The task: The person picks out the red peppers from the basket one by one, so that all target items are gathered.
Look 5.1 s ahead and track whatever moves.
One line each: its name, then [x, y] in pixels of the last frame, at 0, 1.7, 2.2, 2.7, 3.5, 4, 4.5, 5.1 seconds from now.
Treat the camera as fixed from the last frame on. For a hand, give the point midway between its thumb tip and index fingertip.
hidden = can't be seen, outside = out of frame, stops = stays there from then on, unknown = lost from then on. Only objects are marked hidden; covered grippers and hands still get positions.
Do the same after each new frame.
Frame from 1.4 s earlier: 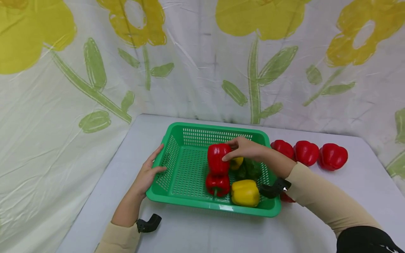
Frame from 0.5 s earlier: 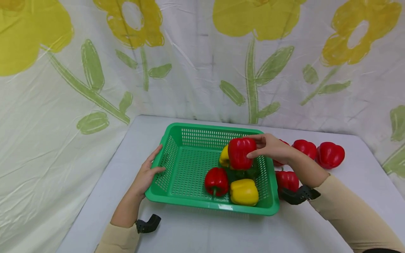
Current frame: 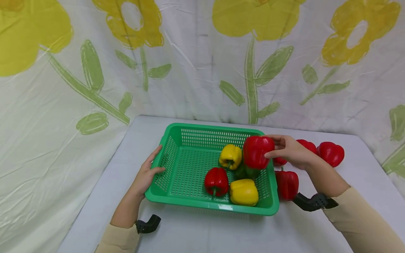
red bell pepper: [258, 152] hidden hidden [311, 183] [309, 178] stops

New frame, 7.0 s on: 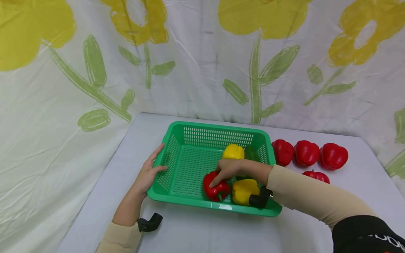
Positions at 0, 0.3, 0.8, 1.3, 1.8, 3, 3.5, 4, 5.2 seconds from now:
red bell pepper: [216, 186] [216, 186] [214, 186] [212, 187] [212, 187] [215, 180] [226, 176] [237, 172] [267, 172]
right hand: [212, 183] [210, 183] [208, 180] [205, 180] [204, 184] [208, 177] [219, 171] [233, 166] [265, 167]

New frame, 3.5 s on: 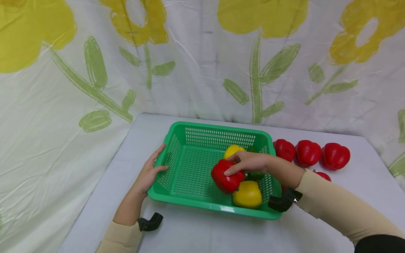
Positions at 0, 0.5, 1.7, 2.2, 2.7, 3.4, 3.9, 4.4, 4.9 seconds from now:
red bell pepper: [228, 176] [239, 173] [269, 173] [282, 174] [295, 175] [314, 176] [327, 177] [337, 178] [347, 178]
right hand: [221, 171] [235, 167] [267, 168] [280, 170] [295, 171] [314, 172] [326, 173] unknown

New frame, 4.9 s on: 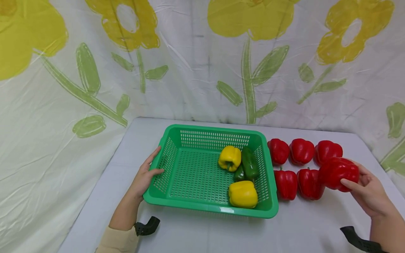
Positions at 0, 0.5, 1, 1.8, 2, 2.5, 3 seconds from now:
red bell pepper: [339, 174] [346, 175] [347, 178] [342, 178] [342, 179] [339, 181] [341, 185]
right hand: [340, 169] [348, 169] [346, 174] [342, 176] [342, 178] [344, 182] unknown

